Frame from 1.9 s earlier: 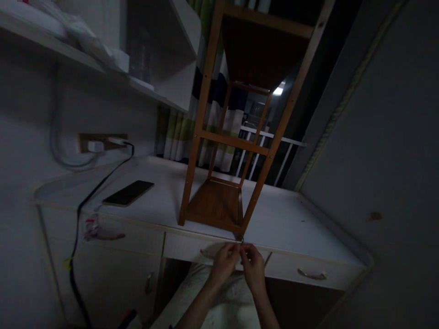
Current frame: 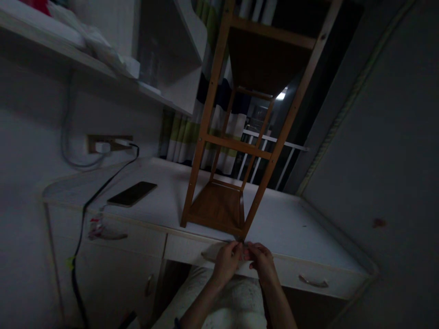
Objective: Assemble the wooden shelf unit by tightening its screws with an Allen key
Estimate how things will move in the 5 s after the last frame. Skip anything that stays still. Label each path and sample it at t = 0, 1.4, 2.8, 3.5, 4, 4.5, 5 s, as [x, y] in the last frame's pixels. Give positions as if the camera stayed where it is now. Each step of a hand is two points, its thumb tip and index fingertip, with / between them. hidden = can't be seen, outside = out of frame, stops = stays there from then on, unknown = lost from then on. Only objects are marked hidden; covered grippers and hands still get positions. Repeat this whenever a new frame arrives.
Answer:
small metal Allen key: [246, 246] [244, 244] [254, 245] [248, 247] [244, 245] [237, 247] [236, 247]
left hand: [242, 244]/[243, 252] [237, 249]/[241, 247] [252, 246]/[254, 243] [247, 248]/[251, 253] [244, 242]/[250, 250] [233, 248]/[234, 255] [233, 247]/[235, 254]
right hand: [249, 242]/[250, 248] [251, 253]/[243, 245] [246, 246]/[243, 254] [248, 251]/[245, 252] [244, 254]/[240, 251] [239, 249]/[235, 252] [239, 251]/[239, 254]

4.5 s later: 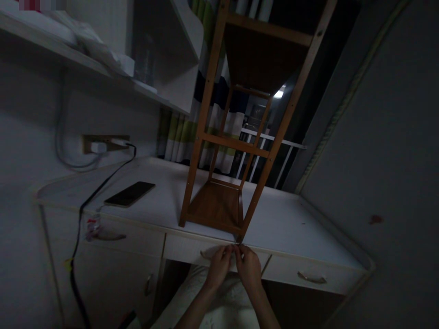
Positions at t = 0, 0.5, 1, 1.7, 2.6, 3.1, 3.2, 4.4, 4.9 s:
small metal Allen key: [236, 245] [235, 246] [232, 243] [233, 238] [240, 238] [246, 241] [246, 243] [237, 246] [235, 247]
left hand: [232, 246]/[234, 253] [232, 245]/[234, 253] [227, 243]/[230, 248] [228, 240]/[234, 245] [239, 240]/[241, 250] [243, 240]/[245, 247] [245, 241]/[246, 246] [234, 244]/[236, 252] [231, 244]/[234, 251]
right hand: [238, 247]/[234, 251] [238, 249]/[238, 252] [240, 249]/[234, 247] [236, 241]/[235, 245] [243, 235]/[245, 242] [249, 242]/[252, 247] [249, 245]/[250, 251] [238, 250]/[235, 253] [238, 251]/[237, 255]

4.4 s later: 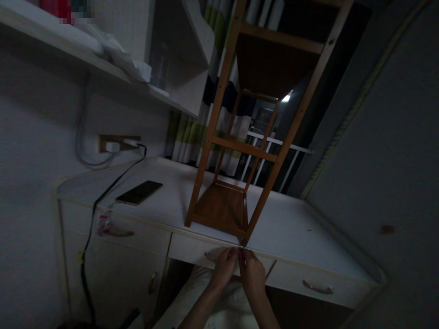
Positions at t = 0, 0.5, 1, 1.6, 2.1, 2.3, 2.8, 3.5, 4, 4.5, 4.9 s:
small metal Allen key: [241, 249] [239, 250] [238, 242] [248, 237] [252, 245] [249, 247] [245, 249] [238, 246] [240, 246] [245, 236] [250, 240]
left hand: [238, 247]/[239, 255] [235, 247]/[238, 254] [235, 239]/[238, 244] [238, 228]/[244, 241] [238, 227]/[242, 238] [238, 227]/[243, 238] [238, 227]/[242, 238] [185, 226]/[185, 226] [235, 245]/[236, 250] [242, 233]/[241, 238] [248, 242]/[250, 241]
right hand: [242, 253]/[239, 256] [242, 254]/[241, 258] [242, 245]/[240, 246] [249, 238]/[249, 243] [254, 245]/[253, 250] [252, 249]/[250, 254] [248, 250]/[243, 256] [240, 246]/[236, 250] [242, 242]/[236, 251] [247, 244]/[245, 242] [254, 238]/[253, 242]

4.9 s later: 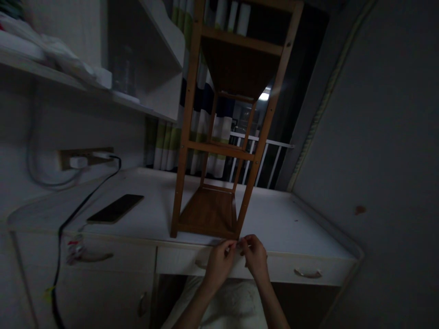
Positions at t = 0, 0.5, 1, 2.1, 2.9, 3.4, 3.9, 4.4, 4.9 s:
small metal Allen key: [239, 241] [237, 249] [238, 253] [229, 248] [227, 246] [225, 243] [226, 242] stops
left hand: [236, 244]/[239, 242] [234, 251]/[234, 250] [231, 252]/[234, 259] [219, 250]/[219, 248] [219, 249]/[221, 244] [220, 249]/[220, 242] [220, 249]/[220, 241] [210, 232]/[214, 238] [207, 225]/[208, 232]
right hand: [242, 239]/[243, 243] [242, 249]/[241, 252] [237, 253]/[236, 254] [234, 241]/[234, 254] [234, 251]/[233, 251] [234, 244]/[233, 246] [232, 243]/[234, 247] [230, 243]/[233, 246] [229, 239]/[235, 244]

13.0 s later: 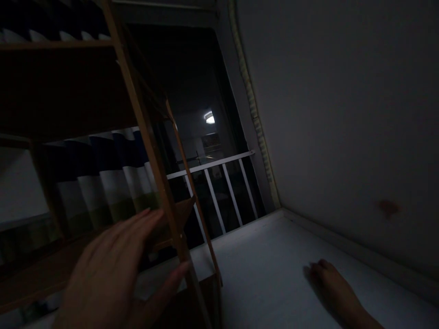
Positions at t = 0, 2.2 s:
right hand: [310, 272]/[311, 277] [188, 230]/[199, 235]

